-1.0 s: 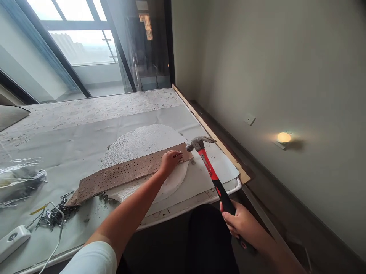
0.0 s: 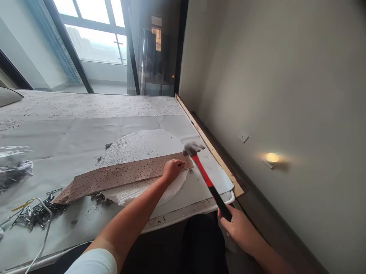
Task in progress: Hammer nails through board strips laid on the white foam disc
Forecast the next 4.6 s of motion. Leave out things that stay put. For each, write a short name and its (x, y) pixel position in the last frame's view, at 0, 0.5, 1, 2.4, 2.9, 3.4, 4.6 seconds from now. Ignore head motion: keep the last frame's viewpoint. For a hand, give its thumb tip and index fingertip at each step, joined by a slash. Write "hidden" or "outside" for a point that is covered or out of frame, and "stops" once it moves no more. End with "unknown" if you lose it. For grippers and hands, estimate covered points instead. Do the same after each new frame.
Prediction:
red and black claw hammer: (210, 186) (202, 191) (205, 189) hidden hidden (181, 245) (197, 184)
left hand: (184, 165)/(185, 168) (184, 167)/(185, 169) (179, 165)/(181, 163) (36, 246)/(48, 236) unknown

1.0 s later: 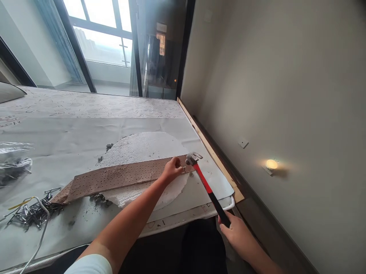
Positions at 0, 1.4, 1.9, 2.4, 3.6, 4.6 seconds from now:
red and black claw hammer: (209, 192) hidden hidden (188, 256) (199, 188) (162, 198)
left hand: (181, 168)/(182, 165) (33, 245)/(45, 235) unknown

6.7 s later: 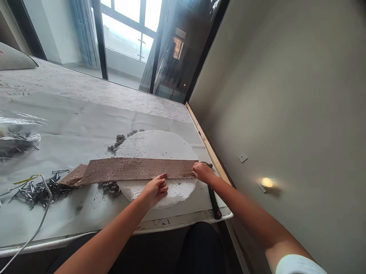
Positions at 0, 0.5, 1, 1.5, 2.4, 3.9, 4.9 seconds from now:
right hand: (193, 172)/(195, 174) (175, 180)/(174, 181) (194, 171)/(194, 174) (195, 175)/(193, 176) (179, 175)/(178, 177) (192, 172)/(193, 174) (191, 173)/(191, 177)

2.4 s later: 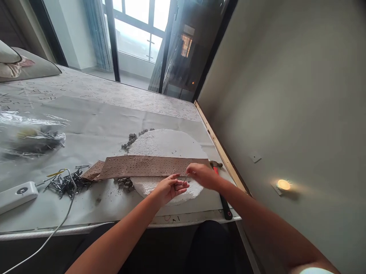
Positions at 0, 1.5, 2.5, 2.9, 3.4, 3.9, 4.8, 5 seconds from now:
left hand: (180, 182)/(181, 175) (177, 179)/(178, 173) (177, 175)/(179, 173) (177, 175)/(180, 173) (177, 179)/(179, 173) (179, 185)/(181, 174) stops
right hand: (189, 172)/(188, 174) (202, 169)/(202, 172) (201, 170)/(201, 174) (201, 172)/(200, 175) (200, 167)/(200, 169) (177, 182)/(179, 186) (200, 173)/(198, 176) (197, 172)/(198, 174)

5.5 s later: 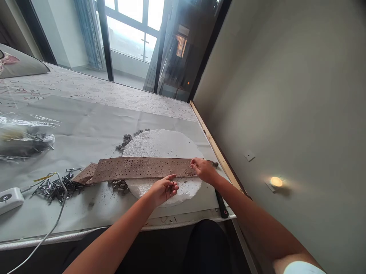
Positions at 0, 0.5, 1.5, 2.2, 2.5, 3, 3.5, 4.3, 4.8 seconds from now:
right hand: (191, 167)/(189, 168) (189, 170)/(187, 172) (193, 169)/(192, 170) (189, 170)/(188, 173) (191, 175)/(190, 178) (189, 172)/(190, 174) (178, 174)/(178, 176) (192, 176)/(191, 179) (190, 176)/(191, 178)

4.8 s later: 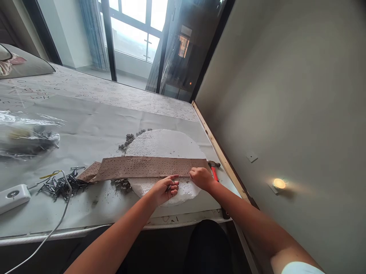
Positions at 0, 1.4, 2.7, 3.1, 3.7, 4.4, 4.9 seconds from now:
right hand: (192, 175)/(193, 178) (196, 174)/(196, 178) (197, 171)/(196, 174) (197, 173)/(198, 176) (196, 174)/(197, 175) (176, 182)/(175, 183) (199, 174)/(199, 177)

